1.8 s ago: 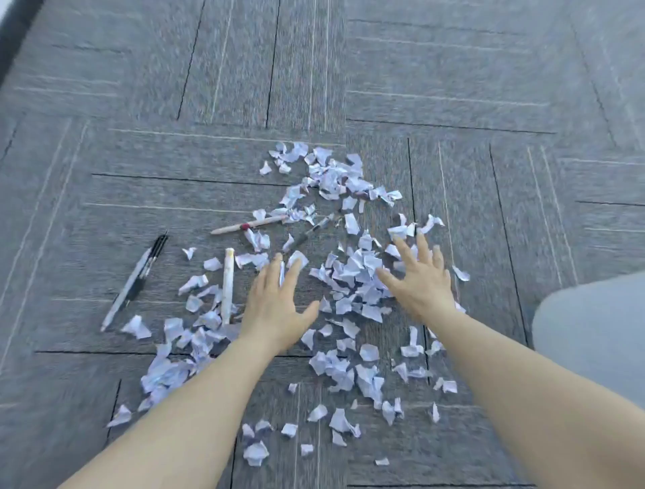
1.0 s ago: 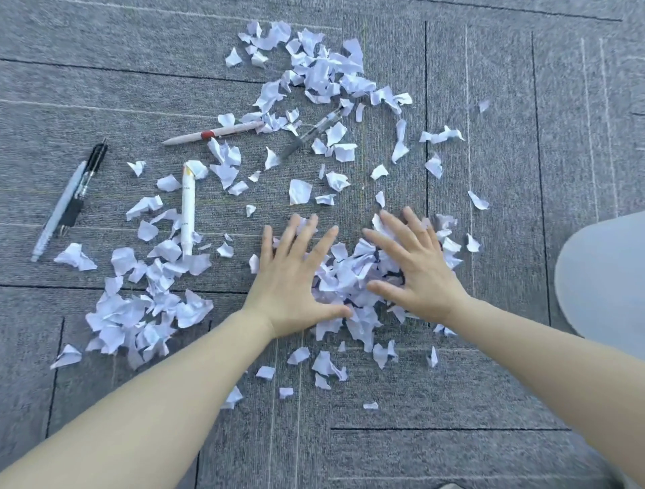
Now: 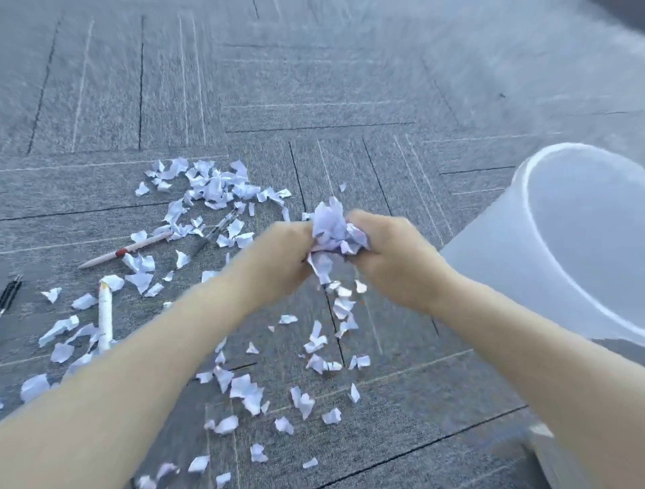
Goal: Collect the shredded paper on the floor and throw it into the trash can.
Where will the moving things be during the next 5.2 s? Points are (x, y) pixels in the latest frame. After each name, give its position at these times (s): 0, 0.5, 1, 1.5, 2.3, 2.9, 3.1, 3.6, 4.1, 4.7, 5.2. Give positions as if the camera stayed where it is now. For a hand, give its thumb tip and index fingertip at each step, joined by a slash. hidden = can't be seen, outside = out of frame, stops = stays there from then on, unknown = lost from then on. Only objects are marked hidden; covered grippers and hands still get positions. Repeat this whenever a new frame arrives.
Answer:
bunch of white paper scraps: (333, 234) outside hidden hidden hidden hidden hidden hidden hidden hidden hidden
bunch of white paper scraps: (54, 431) (54, 431) (54, 431) (54, 431) (54, 431) (54, 431) (54, 439) (100, 425) (134, 418) (185, 434) (194, 415)
left hand: (311, 249)/(313, 255) outside (515, 151)/(536, 160) (241, 270)/(227, 249) (167, 294)/(140, 267) (144, 372)/(146, 348) (137, 401)/(134, 374) (108, 410)/(44, 386) (87, 427)/(75, 402) outside/(131, 440) (181, 431)/(146, 391)
right hand: (348, 245)/(359, 250) outside (556, 162)/(538, 150) (285, 251)/(286, 222) (225, 240)/(229, 217) (233, 307)/(225, 283) (215, 358)/(204, 330) (208, 475)/(183, 404) (152, 402)/(136, 344) (191, 449)/(171, 395) (187, 444)/(167, 391)

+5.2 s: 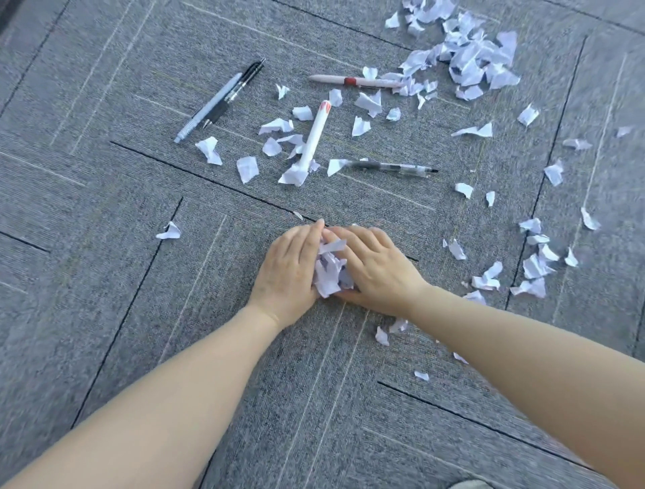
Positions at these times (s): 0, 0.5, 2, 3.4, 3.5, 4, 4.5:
bunch of white paper scraps: (332, 269) (371, 246) hidden hidden hidden hidden hidden
bunch of white paper scraps: (476, 56) (476, 56) (476, 56) (440, 90) (436, 97) (458, 152) (522, 218)
left hand: (325, 274)/(317, 223) (353, 250)/(359, 238) outside (399, 102)/(382, 61) (399, 101)/(383, 60) (451, 121)/(462, 93) (519, 200)/(530, 161)
right hand: (330, 287)/(332, 235) (381, 256)/(377, 243) outside (428, 50)/(417, 35) (438, 85)/(427, 68) (465, 122)/(452, 107) (549, 187)/(539, 176)

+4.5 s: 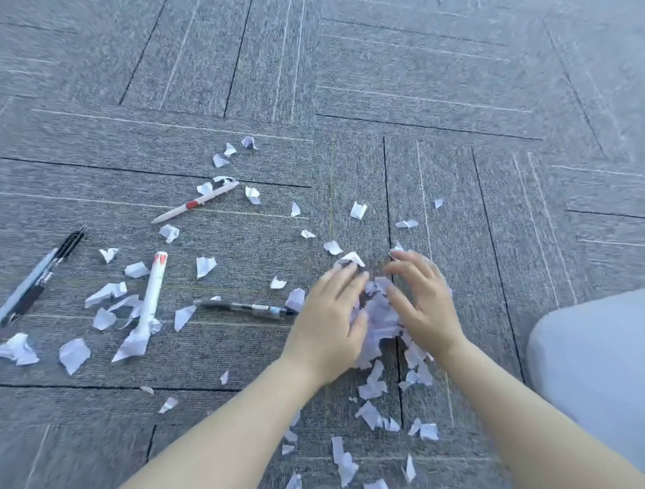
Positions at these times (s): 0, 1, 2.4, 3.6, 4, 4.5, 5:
bunch of white paper scraps: (379, 315) (361, 367) outside hidden hidden hidden hidden
bunch of white paper scraps: hidden hidden (340, 401) (340, 401) (335, 415) (323, 403) (331, 408)
left hand: (364, 305)/(362, 264) (365, 406)/(358, 328) outside (329, 332)/(340, 289) (300, 423)/(322, 397) (337, 473)/(308, 379) (339, 414)/(322, 416)
right hand: (389, 281)/(381, 269) (358, 391)/(365, 324) outside (370, 311)/(366, 277) (364, 431)/(349, 381) (323, 449)/(327, 369) (346, 416)/(354, 419)

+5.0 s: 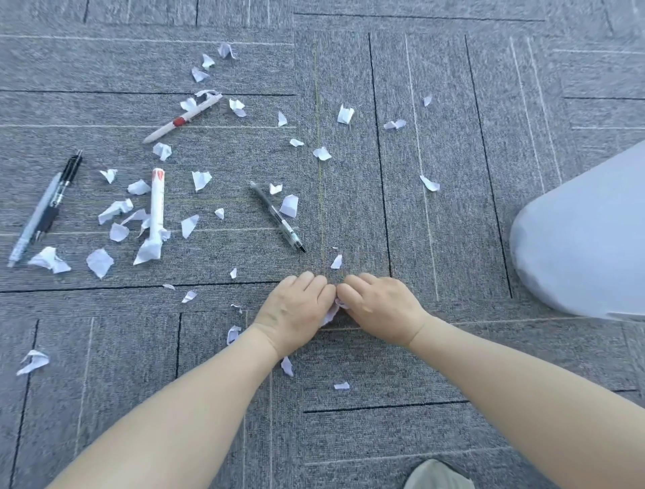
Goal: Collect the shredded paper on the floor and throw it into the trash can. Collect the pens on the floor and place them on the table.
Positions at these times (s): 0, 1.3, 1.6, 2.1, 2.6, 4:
clear pen with black grip: (278, 217) (278, 217) (278, 217) (278, 217) (247, 211) (273, 207)
thick white marker with orange tip: (157, 209) (157, 209) (157, 209) (157, 209) (169, 197) (271, 185)
left hand: (336, 291)/(321, 296) outside (446, 127)/(456, 134) (190, 244)/(185, 206) (193, 238)/(188, 218) (211, 244)/(226, 246)
right hand: (342, 295)/(349, 296) outside (514, 82)/(494, 77) (275, 175)/(268, 150) (261, 211)/(259, 207) (297, 247)/(295, 253)

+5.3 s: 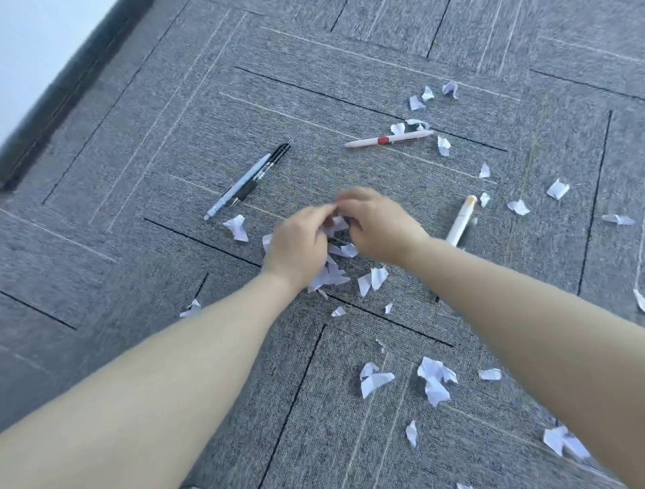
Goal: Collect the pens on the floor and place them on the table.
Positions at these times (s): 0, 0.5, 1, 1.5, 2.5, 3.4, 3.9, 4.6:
bunch of white paper scraps: (331, 260) (322, 287) (358, 335) (360, 343) (394, 361) (428, 375) (421, 388) (466, 407)
left hand: (318, 225)/(335, 204) (276, 237)/(283, 208) (246, 278)/(222, 248) (287, 293)/(275, 250) (348, 321)/(371, 307) (447, 440)/(444, 345) (424, 421)/(425, 342) (476, 437)/(486, 391)
right hand: (353, 219)/(334, 209) (313, 262)/(293, 230) (354, 280)/(343, 243) (325, 267)/(300, 227) (461, 346)/(440, 330) (516, 326)/(509, 315) (551, 346)/(543, 335) (554, 422)/(535, 413)

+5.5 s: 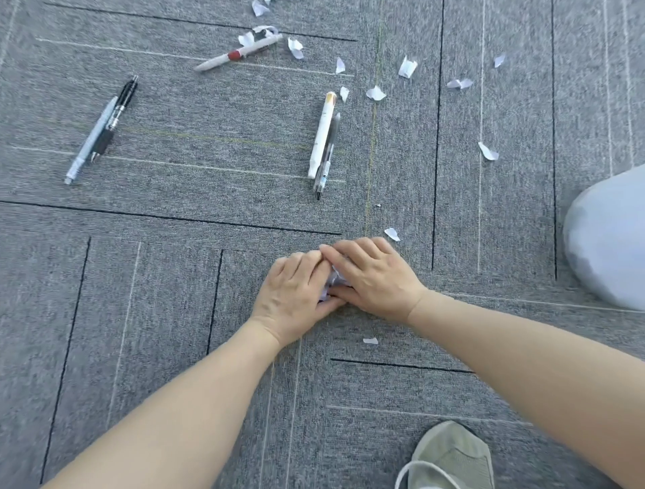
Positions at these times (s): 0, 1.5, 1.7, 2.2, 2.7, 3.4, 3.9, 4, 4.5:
bunch of white paper scraps: (332, 282) outside hidden hidden hidden hidden hidden hidden hidden
few small white paper scraps: hidden hidden (388, 274) (388, 274) (388, 274) (387, 275) (384, 276) (390, 270) (418, 248)
left hand: (341, 295)/(322, 261) outside outside (351, 241)/(332, 214) (329, 233)/(324, 237) (361, 262)/(357, 262) (361, 283)/(359, 283) (357, 275)/(355, 278) (341, 246)/(349, 245)
right hand: (328, 283)/(328, 244) outside outside (402, 229)/(412, 213) (392, 206)/(389, 206) (398, 272)/(396, 273) (385, 268)/(391, 275) (394, 262)/(397, 273) (418, 251)/(412, 239)

